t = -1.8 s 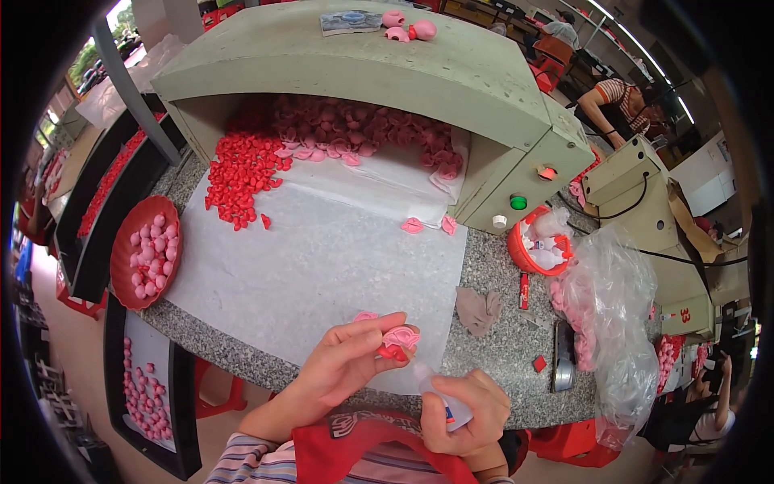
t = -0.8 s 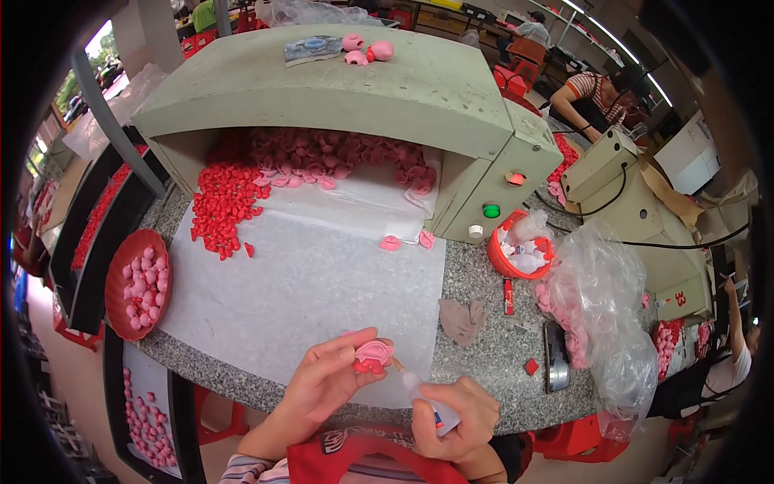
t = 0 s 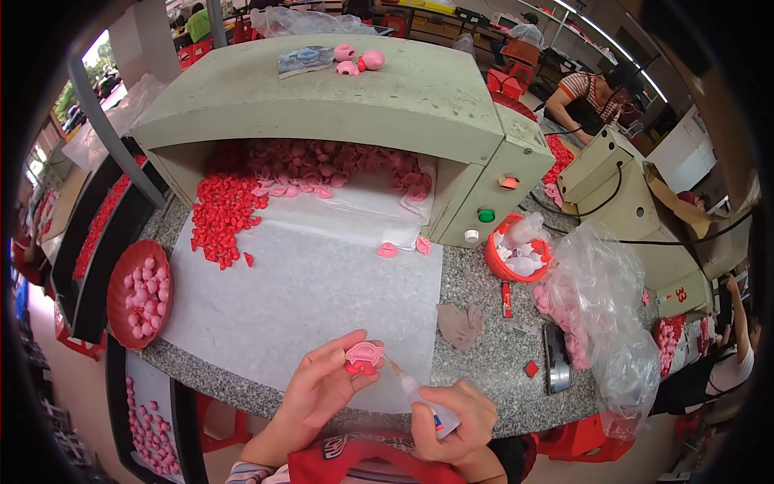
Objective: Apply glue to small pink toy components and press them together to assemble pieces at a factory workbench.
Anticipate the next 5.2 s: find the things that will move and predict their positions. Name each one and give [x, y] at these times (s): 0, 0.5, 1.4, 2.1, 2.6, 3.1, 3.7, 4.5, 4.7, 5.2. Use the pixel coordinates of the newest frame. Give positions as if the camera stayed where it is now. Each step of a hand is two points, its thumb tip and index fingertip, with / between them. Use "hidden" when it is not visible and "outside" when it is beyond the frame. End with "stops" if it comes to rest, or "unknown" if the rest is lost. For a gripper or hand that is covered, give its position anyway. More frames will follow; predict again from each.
pink toy half with red feet: [364, 358] [363, 357] [361, 354] [364, 354] [364, 354] [365, 353] [366, 354] [368, 360] [369, 361] [353, 342]
small white glue bottle: [433, 411] [428, 409] [419, 414] [425, 415] [426, 415] [419, 425] [420, 424] [413, 420] [412, 424] [452, 365]
right hand: [417, 399]/[429, 387] [421, 400]/[426, 389] [411, 405]/[414, 396] [415, 406]/[420, 395] [418, 408]/[424, 395] [405, 416]/[413, 400] [404, 415]/[413, 399] [396, 412]/[404, 394] [394, 414]/[403, 397] [437, 361]/[455, 334]

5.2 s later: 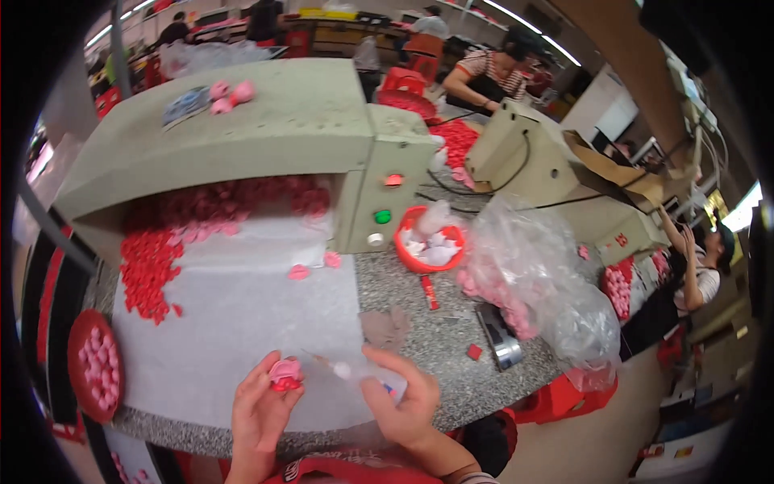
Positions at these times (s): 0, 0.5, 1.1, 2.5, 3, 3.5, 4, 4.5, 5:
pink toy half with red feet: [285, 375] hidden hidden [299, 387] [313, 381] [321, 385] [338, 384] stops
small white glue bottle: [377, 382] [427, 298] stops
pink toy shell: [299, 272] [299, 272] hidden [348, 363] [370, 369] [383, 369] [346, 388] [346, 392] [349, 393]
left hand: [265, 374]/[279, 352] [279, 359]/[290, 340] [252, 351]/[268, 344] [275, 384]/[295, 368] [289, 376]/[306, 361] [297, 382]/[317, 368] [318, 388]/[331, 366] [327, 398]/[331, 373] [331, 402]/[337, 377]
right hand: [366, 379]/[376, 350] [416, 305]/[429, 294] [284, 278]/[285, 261] [361, 363]/[356, 351] [376, 376]/[386, 364] [382, 381]/[381, 362] [346, 404]/[356, 377] [346, 410]/[356, 383] [348, 411]/[360, 383]

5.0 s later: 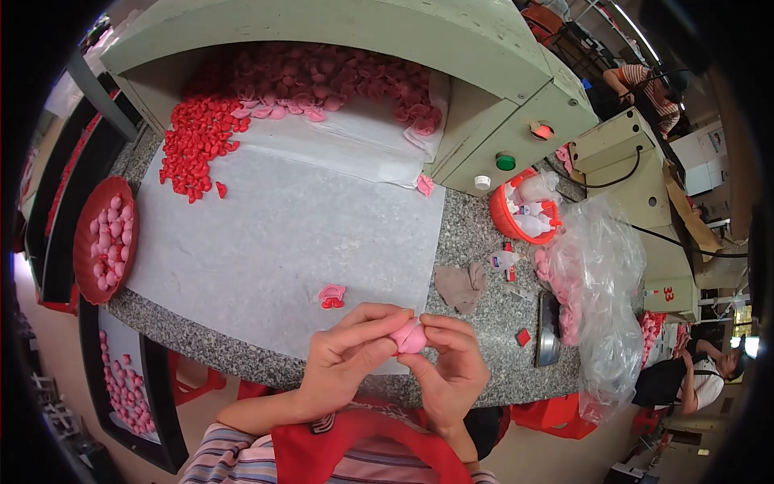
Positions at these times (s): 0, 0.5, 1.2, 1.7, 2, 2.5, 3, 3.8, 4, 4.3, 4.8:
pink toy half with red feet: [403, 332] [406, 332] [370, 307] [332, 293] [300, 270] [290, 268] [316, 283] [367, 311] [367, 312] [361, 311] [349, 306]
pink toy shell: [412, 340] [429, 334] [429, 322] [402, 271] [418, 239] [404, 224] [403, 222] [412, 291] [413, 297] [416, 296] [394, 299]
left hand: [387, 345]/[404, 317] [391, 344]/[407, 313] [356, 317]/[368, 285] [311, 295]/[324, 265] [271, 272]/[290, 244] [261, 268]/[280, 241] [286, 277]/[312, 255] [338, 301]/[366, 286] [337, 301]/[366, 287] [331, 300]/[360, 285] [321, 297]/[346, 282]
right hand: [397, 358]/[425, 331] [423, 355]/[442, 322] [439, 335]/[430, 305] [413, 269]/[403, 264] [429, 241]/[414, 239] [403, 251]/[394, 240] [402, 226]/[413, 218] [432, 293]/[406, 268] [432, 299]/[406, 273] [434, 292]/[413, 271] [414, 296]/[415, 281]

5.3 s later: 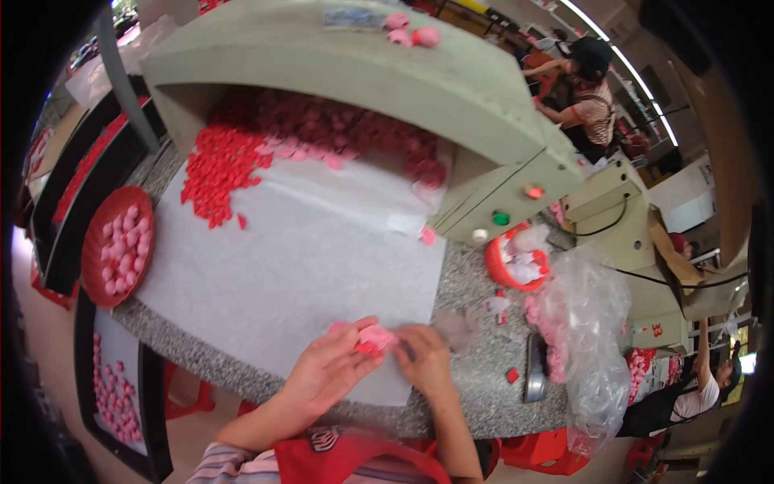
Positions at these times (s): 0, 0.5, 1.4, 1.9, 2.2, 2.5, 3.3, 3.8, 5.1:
pink toy half with red feet: [373, 340] hidden hidden hidden [346, 344] [393, 365] [392, 374] stops
pink toy shell: [391, 339] [409, 344] [403, 359] [403, 364] [399, 372] [405, 377] [402, 380] [418, 377] [421, 365]
left hand: [347, 331]/[368, 323] [318, 316]/[341, 306] [329, 328]/[351, 316] [330, 329]/[353, 320] [337, 340]/[358, 328] [370, 352]/[391, 343] [379, 372]/[393, 355] [381, 373]/[397, 353] [374, 363]/[394, 351]
right hand: [394, 347]/[396, 335] [398, 349]/[406, 331] [388, 363]/[396, 352] [380, 371]/[387, 360] [385, 379]/[400, 358] [395, 387]/[416, 371] [394, 389]/[412, 375] [418, 388]/[427, 362] [438, 368]/[418, 349]

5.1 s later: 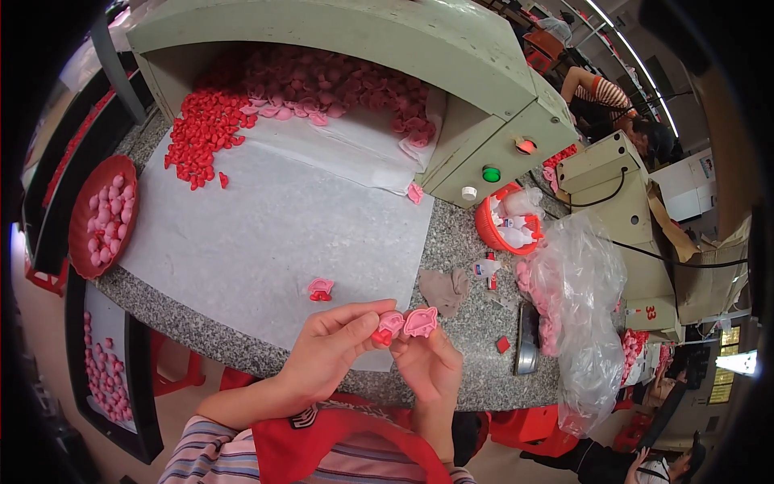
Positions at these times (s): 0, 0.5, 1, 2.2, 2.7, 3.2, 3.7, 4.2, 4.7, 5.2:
pink toy half with red feet: [387, 328] [314, 268] [308, 255] [316, 258] hidden hidden hidden hidden hidden [288, 239]
pink toy shell: [420, 322] [392, 257] [385, 233] stops
clear plastic bag of pink parts: [577, 309] [577, 309] [577, 309] [571, 340] [544, 333] [533, 331] [536, 338] [540, 330] [529, 332] [560, 333]
handful of pink toy shells: hidden hidden hidden hidden hidden hidden hidden hidden [553, 317] [553, 385]
left hand: [368, 315]/[391, 304] [292, 260]/[315, 244] [292, 250]/[312, 236] [311, 258]/[324, 246] [311, 247]/[328, 241] [316, 227]/[333, 223] [288, 226]/[304, 222] [271, 230]/[288, 222] [284, 236]/[303, 226] [265, 230]/[287, 218]
right hand: [437, 328]/[417, 306] [393, 260]/[394, 252] [588, 386]/[598, 380] [521, 365]/[521, 360] [554, 303]/[557, 304] [528, 258]/[556, 260] [552, 282]/[555, 278] [579, 301]/[578, 302] [555, 306]/[559, 305] [547, 371]/[553, 359]

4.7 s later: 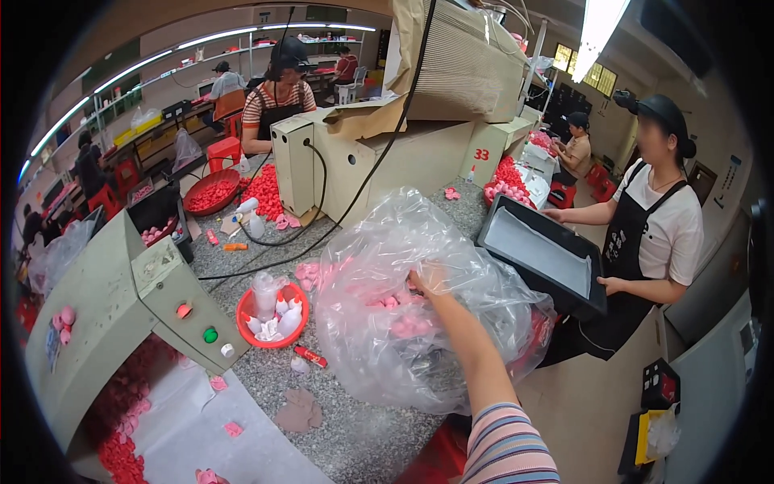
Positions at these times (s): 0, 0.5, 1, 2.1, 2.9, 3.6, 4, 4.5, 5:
handful of pink toy shells: [416, 283] [438, 367] [246, 471] [238, 438] stops
pink toy shell: hidden hidden hidden hidden [293, 466] [280, 472] [280, 472] outside outside
left hand: outside/[205, 471] outside/[193, 478] outside outside outside outside outside outside/[253, 477] outside/[250, 481]
right hand: [411, 272]/[414, 264] [427, 358]/[423, 341] [272, 461]/[253, 441] [252, 399]/[247, 387] [290, 467]/[283, 459] unknown

